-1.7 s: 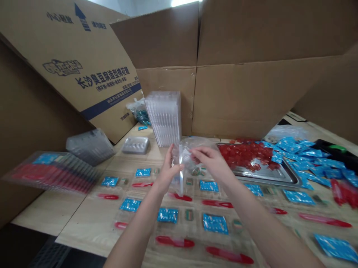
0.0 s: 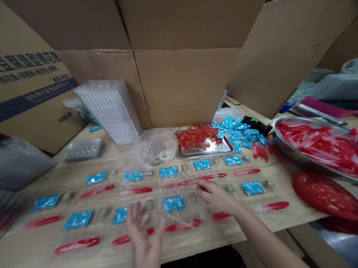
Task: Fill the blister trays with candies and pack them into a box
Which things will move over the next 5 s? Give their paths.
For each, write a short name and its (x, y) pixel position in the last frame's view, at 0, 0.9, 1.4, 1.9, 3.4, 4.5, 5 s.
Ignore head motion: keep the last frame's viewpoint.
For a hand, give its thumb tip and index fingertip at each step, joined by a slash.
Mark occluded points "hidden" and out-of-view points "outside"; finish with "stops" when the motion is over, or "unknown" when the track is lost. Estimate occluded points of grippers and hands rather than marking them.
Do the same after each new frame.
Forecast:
left hand: (157, 217)/(130, 204) (193, 157)/(195, 157) (193, 156)/(195, 156) (193, 156)/(195, 156) (192, 159)/(196, 156) unknown
right hand: (193, 195)/(187, 191) (201, 136)/(202, 132) (204, 125)/(206, 123) (200, 125)/(204, 125) (189, 125)/(190, 124) (183, 125)/(186, 122) (187, 157)/(183, 151)

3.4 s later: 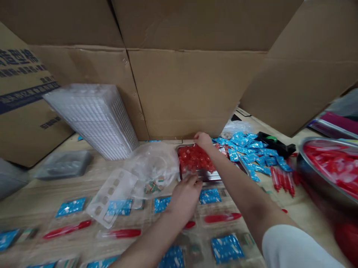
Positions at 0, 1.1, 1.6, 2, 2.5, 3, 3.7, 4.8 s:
small red wrapped candy: hidden hidden hidden hidden outside (222, 262) (199, 267) (199, 267)
small red wrapped candy: hidden hidden hidden hidden hidden hidden (203, 180) outside
right hand: (193, 139)/(194, 137) (186, 139)/(189, 136) (190, 193)/(184, 183) outside outside (225, 267)/(220, 250) (200, 184)/(198, 182) outside

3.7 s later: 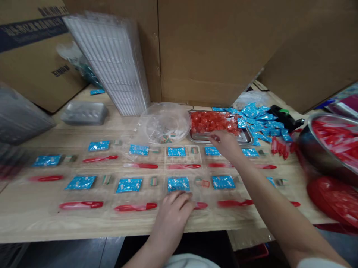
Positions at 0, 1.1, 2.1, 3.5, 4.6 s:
small red wrapped candy: (213, 137) (193, 195) (197, 206) (199, 202) (198, 199)
left hand: (191, 209)/(197, 205) (191, 190)/(194, 187) (198, 202)/(192, 202) (196, 201)/(198, 197) (196, 199)/(194, 196)
right hand: (209, 139)/(208, 139) (195, 200)/(195, 190) (197, 209)/(199, 209) (211, 198)/(205, 200) (205, 203)/(197, 199)

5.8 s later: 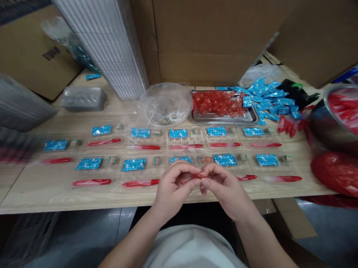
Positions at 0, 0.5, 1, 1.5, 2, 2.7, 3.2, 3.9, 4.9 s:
small red wrapped candy: (200, 175) (197, 176) (198, 175) (200, 179) (198, 187) (203, 184) (197, 170) (200, 172) hidden
left hand: (200, 181)/(198, 173) (197, 181)/(196, 171) (197, 178)/(197, 167) (202, 183)/(196, 180) (204, 203)/(196, 192) (203, 190)/(199, 186) (201, 173)/(196, 174) (193, 171)/(202, 174) (192, 180)/(197, 177)
right hand: (201, 180)/(204, 179) (201, 179)/(201, 179) (203, 177)/(202, 178) (204, 178)/(203, 182) (203, 188)/(202, 190) (206, 177)/(204, 184) (203, 176)/(198, 168) (205, 176)/(198, 165) outside

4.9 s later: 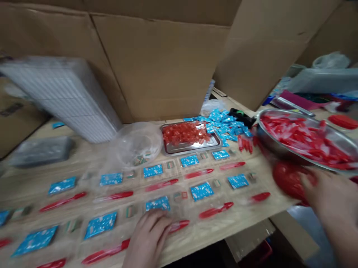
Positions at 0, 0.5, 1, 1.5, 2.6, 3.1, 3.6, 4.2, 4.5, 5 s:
clear plastic blister tray: (167, 212) (167, 209) (165, 212) (165, 212) (159, 216) (159, 216) (159, 216) (165, 211) stops
small red wrapped candy: hidden (194, 137) (174, 194) (172, 198) (167, 211) (169, 213) (169, 213) (175, 194) stops
small red wrapped candy: hidden hidden hidden hidden hidden hidden hidden hidden (183, 149) (162, 192)
left hand: (168, 227)/(174, 221) (169, 228)/(175, 223) (165, 227)/(171, 224) (165, 226)/(170, 224) (164, 216)/(167, 212) (167, 217)/(166, 216) (168, 213)/(169, 212) (166, 229)/(173, 226) stops
right hand: (302, 171)/(300, 168) (191, 137)/(192, 136) (176, 198)/(172, 198) (176, 199)/(172, 198) (174, 216)/(171, 210) (176, 216)/(172, 213) (175, 217)/(171, 214) (174, 196)/(175, 201) (181, 152)/(180, 153) (167, 192)/(164, 192)

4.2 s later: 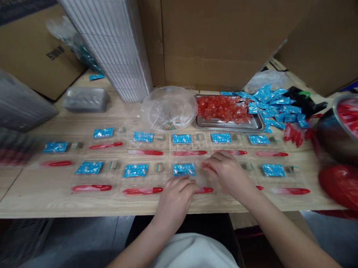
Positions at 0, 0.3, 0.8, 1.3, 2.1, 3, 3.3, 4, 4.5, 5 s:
clear plastic blister tray: (194, 176) (196, 176) (194, 175) (195, 175) (194, 177) (196, 176) (195, 175) (193, 170) (270, 177) (276, 151)
small red wrapped candy: (214, 168) (214, 168) (214, 168) (214, 168) (214, 168) (214, 168) (214, 168) (210, 162) (232, 158) (261, 151)
small red wrapped candy: (205, 165) (205, 166) (205, 166) (205, 166) (205, 166) (205, 166) (205, 166) (202, 162) (224, 157) (253, 151)
small red wrapped candy: hidden (221, 123) (195, 160) (197, 164) (197, 164) (197, 164) (197, 164) (194, 161) (217, 157) (245, 151)
small red wrapped candy: hidden hidden hidden hidden (189, 163) (190, 162) (190, 162) (185, 161) (209, 156) (237, 151)
small red wrapped candy: hidden hidden hidden hidden hidden (208, 119) (205, 122) (178, 161) (200, 157) (228, 151)
left hand: (194, 191)/(200, 191) (193, 191)/(200, 189) (193, 191)/(199, 190) (194, 190)/(200, 190) (193, 191)/(198, 192) (194, 191)/(199, 190) (194, 191)/(199, 190) (189, 187)/(193, 184) (253, 146)/(249, 153) (264, 163)/(272, 151)
right hand: (204, 166)/(204, 171) (217, 126)/(215, 127) (199, 161)/(196, 160) (200, 150)/(199, 152) (190, 164)/(189, 162) (206, 123)/(204, 121) (203, 126)/(200, 124) (231, 151)/(226, 146) (310, 176)/(282, 162) (295, 144)/(292, 143)

